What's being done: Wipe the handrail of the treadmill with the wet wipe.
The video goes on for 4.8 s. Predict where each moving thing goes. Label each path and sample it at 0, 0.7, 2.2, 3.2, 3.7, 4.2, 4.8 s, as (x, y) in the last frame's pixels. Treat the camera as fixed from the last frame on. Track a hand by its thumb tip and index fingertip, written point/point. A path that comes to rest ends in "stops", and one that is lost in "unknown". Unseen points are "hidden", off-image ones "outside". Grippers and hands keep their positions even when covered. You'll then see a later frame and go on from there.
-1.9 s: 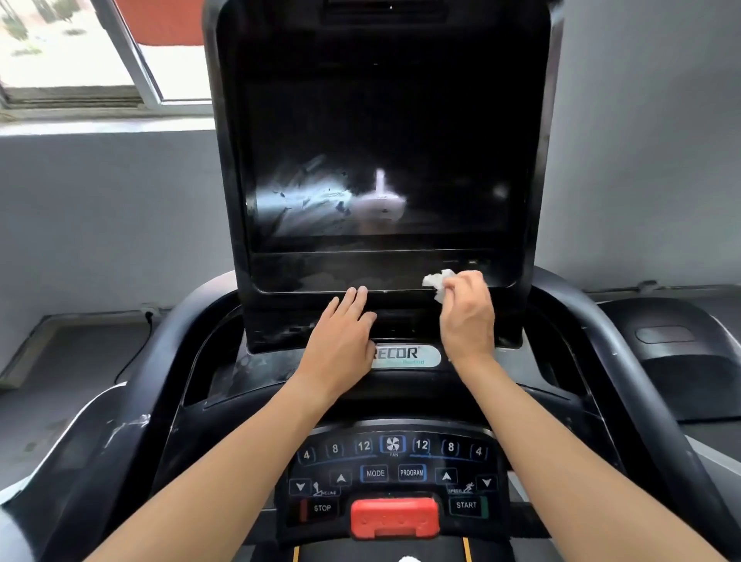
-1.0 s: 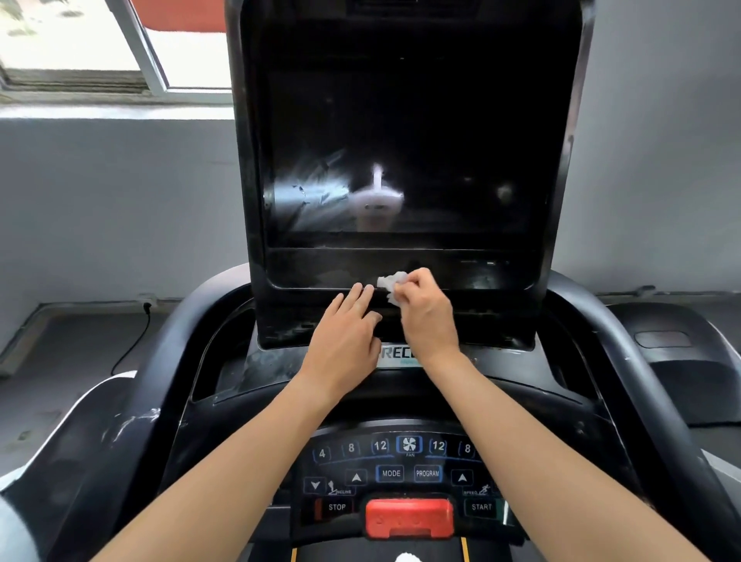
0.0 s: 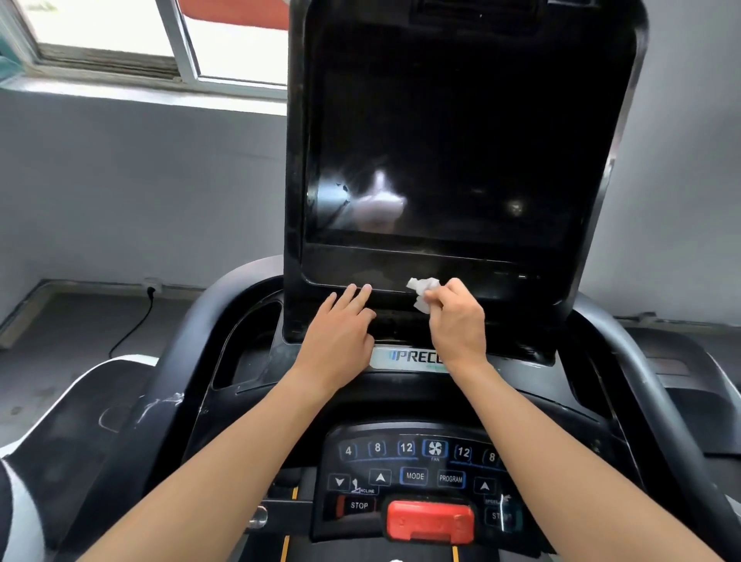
white wet wipe: (423, 291) (377, 274) (342, 286) (341, 283) (340, 284) (328, 289) (307, 282)
left hand: (364, 333)/(369, 318) (307, 331)/(301, 282) (340, 357)/(328, 350) (348, 359)/(332, 338) stops
right hand: (436, 299)/(431, 304) (390, 280)/(385, 284) (357, 297)/(349, 294) (361, 298)/(345, 285) (361, 296)/(344, 290) (348, 301)/(338, 297) (328, 291)/(317, 283)

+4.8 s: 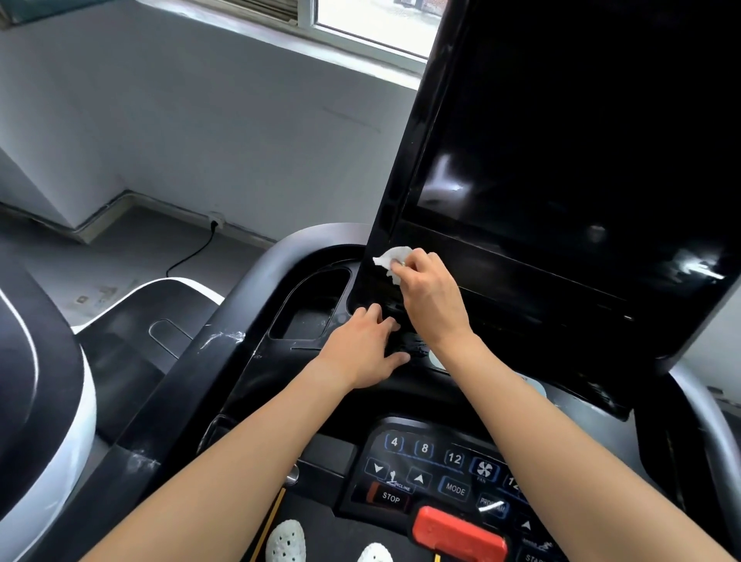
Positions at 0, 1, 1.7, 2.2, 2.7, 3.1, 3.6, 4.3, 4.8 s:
white wet wipe: (391, 260) (327, 313) (280, 246) (276, 234) (279, 232) (315, 231) (283, 242) (279, 232) (249, 254)
left hand: (411, 351)/(396, 319) (261, 310)/(260, 286) (276, 283)/(263, 270) (281, 275)/(266, 260) (281, 272)/(269, 257) (281, 274)/(267, 262) (277, 276)/(266, 253) (258, 295)/(236, 278) (240, 305)/(214, 293)
right hand: (410, 275)/(400, 263) (345, 316)/(337, 322) (305, 266)/(291, 263) (292, 254)/(277, 234) (295, 257)/(286, 229) (300, 258)/(327, 234) (294, 265)/(294, 243) (306, 256)/(283, 237) (274, 268)/(251, 257)

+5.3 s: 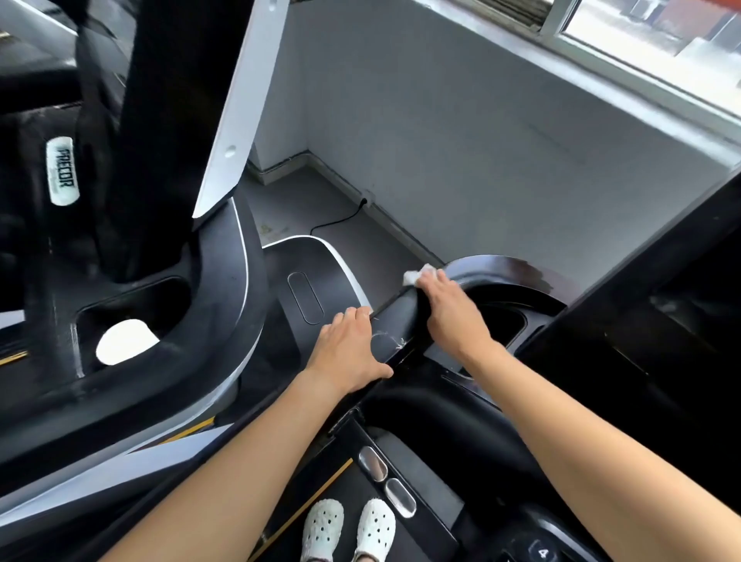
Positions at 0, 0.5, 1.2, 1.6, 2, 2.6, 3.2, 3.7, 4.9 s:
white wet wipe: (417, 275) (391, 292) (382, 304) (392, 305) (432, 295) (447, 291) (451, 291) (466, 293) (418, 344)
left hand: (394, 369)/(365, 308) (395, 367)/(362, 307) (391, 367)/(346, 318) (389, 363)/(364, 321) (388, 363)/(368, 330) (389, 364)/(372, 326) (405, 351)/(419, 303) (409, 346)/(416, 313) (390, 371)/(375, 316)
right hand: (448, 311)/(416, 285) (419, 321)/(388, 304) (419, 327)/(381, 309) (425, 339)/(394, 311) (445, 317)/(432, 304) (451, 308)/(442, 302) (461, 307)/(448, 300) (482, 306)/(470, 290) (429, 347)/(428, 345)

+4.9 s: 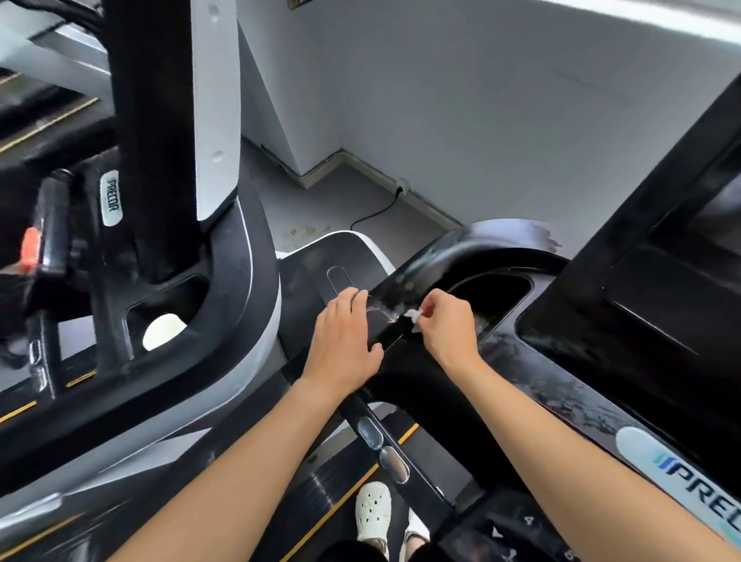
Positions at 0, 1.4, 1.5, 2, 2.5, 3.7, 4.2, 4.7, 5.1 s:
white wet wipe: (413, 317) (405, 330) (404, 329) (402, 332) (402, 330) (388, 297) (400, 286) (393, 277) (393, 274)
left hand: (381, 344)/(362, 292) (356, 355)/(345, 313) stops
right hand: (426, 320)/(422, 318) (408, 338)/(404, 333) (403, 340)/(402, 338) (399, 339)/(402, 344) (406, 334)/(405, 344) (397, 312)/(392, 305) (407, 307)/(399, 304) (416, 310)/(396, 296) (413, 304)/(397, 298)

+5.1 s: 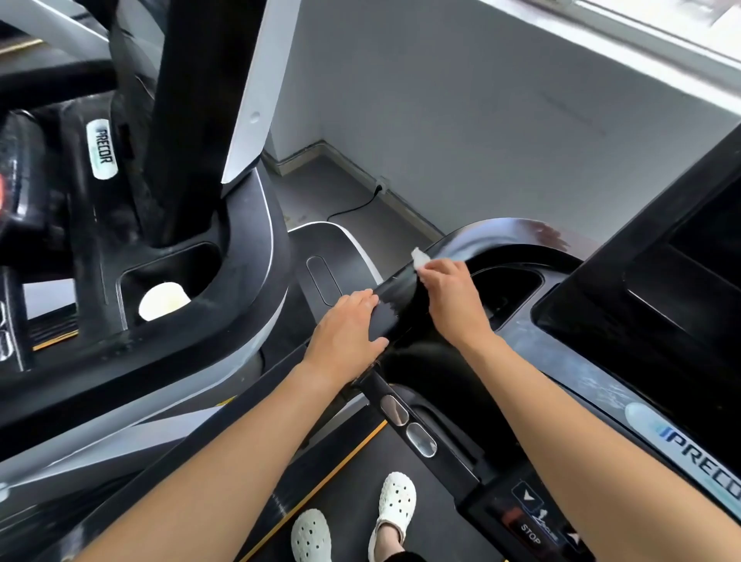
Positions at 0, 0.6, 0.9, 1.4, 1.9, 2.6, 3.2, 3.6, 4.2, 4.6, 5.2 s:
white wet wipe: (420, 258) (405, 258) (372, 284) (383, 280) (393, 280) (382, 290) (379, 293) (345, 314) (345, 302) (326, 315) (334, 319)
left hand: (389, 333)/(375, 288) (378, 332)/(351, 296) (379, 335)/(356, 306) (377, 332)/(352, 308) (383, 331)/(358, 307) (384, 332)/(355, 304) (352, 353)/(326, 317) (345, 360)/(320, 336) (340, 358)/(316, 322) (338, 361)/(316, 329) (324, 380)/(299, 335)
right hand: (438, 288)/(421, 282) (429, 297)/(401, 268) (402, 315)/(372, 292) (414, 307)/(387, 294) (415, 309)/(389, 294) (408, 313)/(385, 302) (397, 322)/(381, 311) (378, 339)/(347, 327) (373, 322)/(350, 307) (347, 354)/(323, 323) (365, 363)/(335, 329)

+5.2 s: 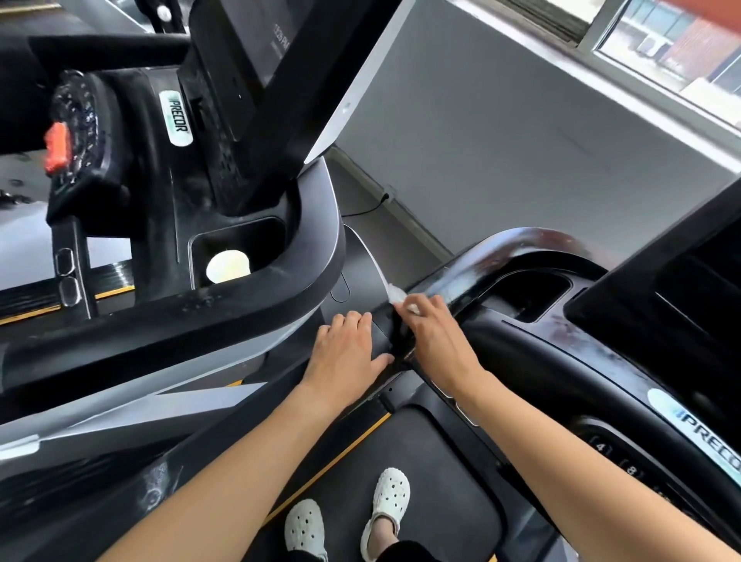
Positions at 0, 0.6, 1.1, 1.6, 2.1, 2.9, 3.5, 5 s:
white wet wipe: (398, 297) (433, 295) (439, 317) (428, 336) (416, 347) (426, 345) (413, 357) (417, 349)
left hand: (391, 348)/(367, 307) (391, 347)/(366, 310) (394, 349)/(389, 308) (400, 346)/(398, 320) (400, 347)/(395, 319) (398, 349)/(393, 320) (397, 348)/(394, 318) (405, 341)/(403, 311)
right hand: (424, 338)/(399, 305) (445, 323)/(427, 308) (435, 326)/(434, 326) (430, 329)/(436, 328) (412, 351)/(410, 356) (426, 343)/(423, 344) (419, 362)/(417, 365) (422, 352)/(416, 356)

